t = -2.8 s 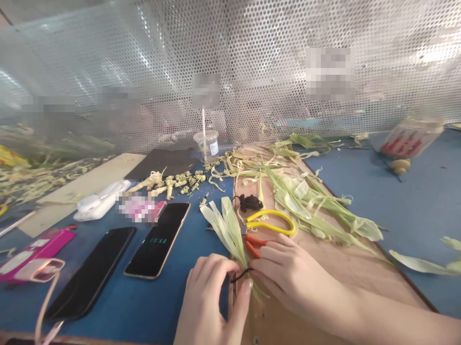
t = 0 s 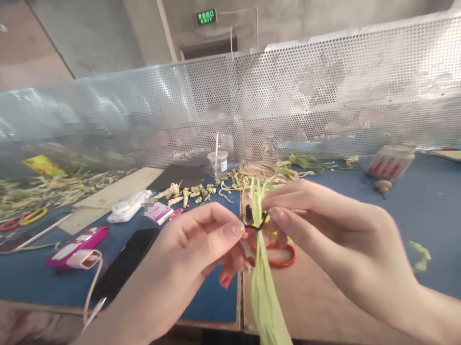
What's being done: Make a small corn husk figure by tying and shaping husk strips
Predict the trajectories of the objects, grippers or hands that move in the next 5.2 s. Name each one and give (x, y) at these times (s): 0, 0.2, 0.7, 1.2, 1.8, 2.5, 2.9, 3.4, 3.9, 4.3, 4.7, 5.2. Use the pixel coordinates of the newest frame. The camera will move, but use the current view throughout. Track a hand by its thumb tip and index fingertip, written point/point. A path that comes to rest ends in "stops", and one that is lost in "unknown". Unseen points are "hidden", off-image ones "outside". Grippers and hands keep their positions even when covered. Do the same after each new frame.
pale green corn husk bundle: (263, 283) (267, 298) (262, 289) (259, 282) (259, 288) (256, 281) (257, 284) (259, 288) (259, 281) (270, 257) (271, 254) (270, 248)
short black string: (258, 227) (254, 253) (251, 253) (251, 258) (250, 259) (248, 262) (249, 262) (250, 264) (249, 246) (263, 209) (266, 219) (266, 219)
left hand: (240, 229)/(241, 243) (246, 258)/(247, 266) (246, 264)/(248, 270) (243, 257)/(247, 261) (246, 262)/(247, 248) (245, 259)/(250, 261) (242, 258)/(248, 243) (242, 262)/(249, 239) (248, 249)/(251, 234) (266, 214)/(269, 201) (266, 216)/(268, 207) (264, 220)/(266, 209)
right hand: (275, 218)/(266, 227) (262, 239)/(255, 247) (263, 250)/(253, 254) (260, 256)/(256, 265) (260, 260)/(255, 263) (258, 257)/(249, 262) (257, 257)/(248, 263) (255, 257)/(247, 263) (258, 240)/(250, 243) (269, 216)/(263, 215) (270, 220)/(267, 223) (269, 217)/(269, 223)

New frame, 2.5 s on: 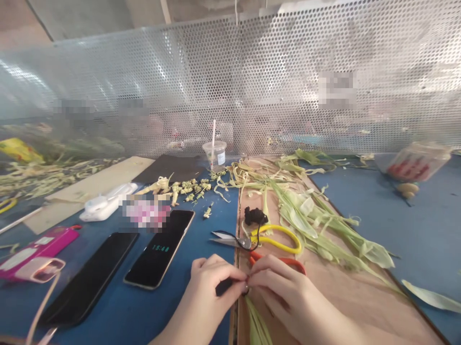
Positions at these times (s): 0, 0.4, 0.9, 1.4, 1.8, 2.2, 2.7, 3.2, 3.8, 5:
pale green corn husk bundle: (256, 321) (257, 326) (260, 332) (260, 324) (275, 285) (276, 279) (276, 271) (272, 264) (275, 262) (280, 266)
short black string: (246, 289) (246, 290) (248, 293) (248, 269) (267, 217) (269, 229) (271, 230) (269, 229) (271, 232) (272, 232)
left hand: (242, 283)/(248, 286) (238, 281)/(246, 261) (238, 287)/(248, 255) (247, 273)/(251, 249) (272, 224)/(275, 207) (271, 226)/(272, 213) (268, 232)/(270, 216) (263, 232)/(272, 223) (264, 232)/(273, 235) (266, 230)/(268, 236)
right hand: (259, 287)/(247, 293) (259, 286)/(246, 293) (256, 284)/(244, 292) (261, 263)/(249, 264) (275, 228)/(267, 225) (275, 231)/(272, 235) (275, 227)/(273, 234) (275, 230)/(274, 237) (274, 232)/(273, 239) (280, 233)/(275, 238)

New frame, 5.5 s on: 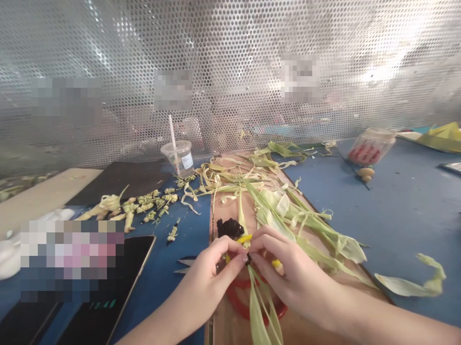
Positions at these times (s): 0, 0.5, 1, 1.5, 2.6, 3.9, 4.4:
pale green corn husk bundle: (259, 305) (259, 303) (258, 303) (254, 309) (249, 310) (258, 305) (262, 305)
short black string: (247, 260) (247, 257) (247, 255) hidden (244, 261) (246, 248) (246, 245)
left hand: (245, 256)/(248, 262) (243, 254)/(244, 260) (240, 256)/(242, 263) (240, 258)/(249, 261) (234, 255)/(244, 260) (231, 259)/(238, 264) (225, 254)/(228, 256)
right hand: (257, 256)/(250, 261) (254, 257)/(252, 263) (252, 256)/(252, 264) (250, 260)/(252, 270) (249, 257)/(247, 268) (260, 248)/(256, 256) (263, 246)/(259, 253)

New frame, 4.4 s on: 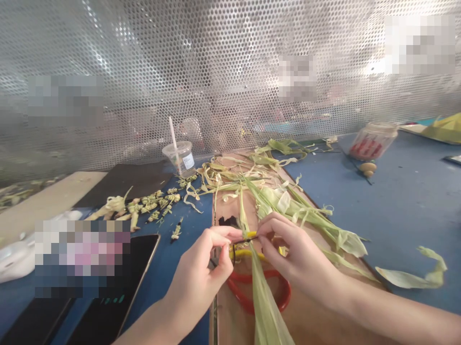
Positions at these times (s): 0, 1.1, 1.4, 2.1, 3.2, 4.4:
short black string: (246, 241) (245, 245) (245, 247) (246, 250) (242, 244) (249, 243)
left hand: (226, 249)/(230, 252) (242, 247)/(234, 271) (242, 245)/(238, 269) (241, 243)/(238, 272) (240, 238)/(243, 260) (244, 255)/(250, 255)
right hand: (263, 242)/(259, 248) (252, 249)/(247, 247) (255, 246)/(254, 252) (262, 247)/(257, 260) (252, 245)/(245, 244) (253, 241)/(251, 250)

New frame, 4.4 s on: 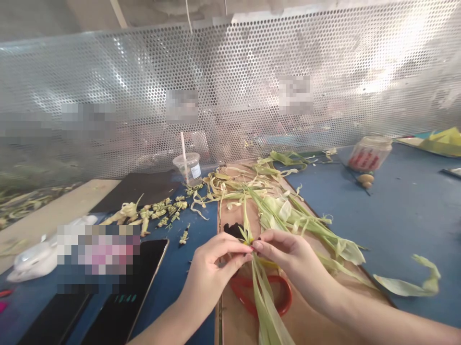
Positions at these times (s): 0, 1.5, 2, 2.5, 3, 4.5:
pale green corn husk bundle: (263, 295) (260, 302) (256, 303) (254, 308) (257, 310) (258, 311)
short black string: (252, 245) (250, 249) (249, 249) (249, 255) hidden (251, 253)
left hand: (248, 256)/(253, 256) (247, 245)/(251, 240) (247, 243)/(248, 246) (249, 248)/(252, 253) (251, 254)/(256, 254) (248, 248)/(251, 255)
right hand: (256, 244)/(254, 253) (263, 251)/(249, 248) (261, 251)/(257, 242) (262, 266)/(252, 244) (262, 266)/(251, 244) (255, 259)/(248, 251)

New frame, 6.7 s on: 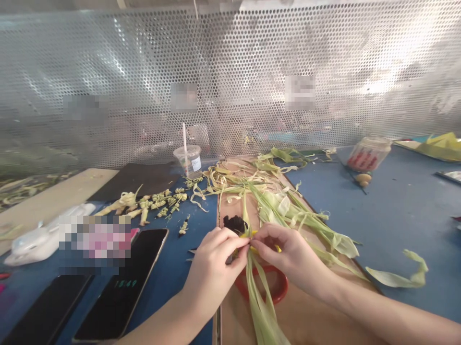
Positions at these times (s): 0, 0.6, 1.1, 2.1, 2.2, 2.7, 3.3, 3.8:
left hand: (243, 245)/(251, 245) (239, 248)/(246, 251) (245, 246)/(248, 248) (249, 250)/(252, 251) (250, 250)/(251, 254) (246, 243)/(250, 252) (244, 241)/(247, 248) (240, 235)/(241, 242)

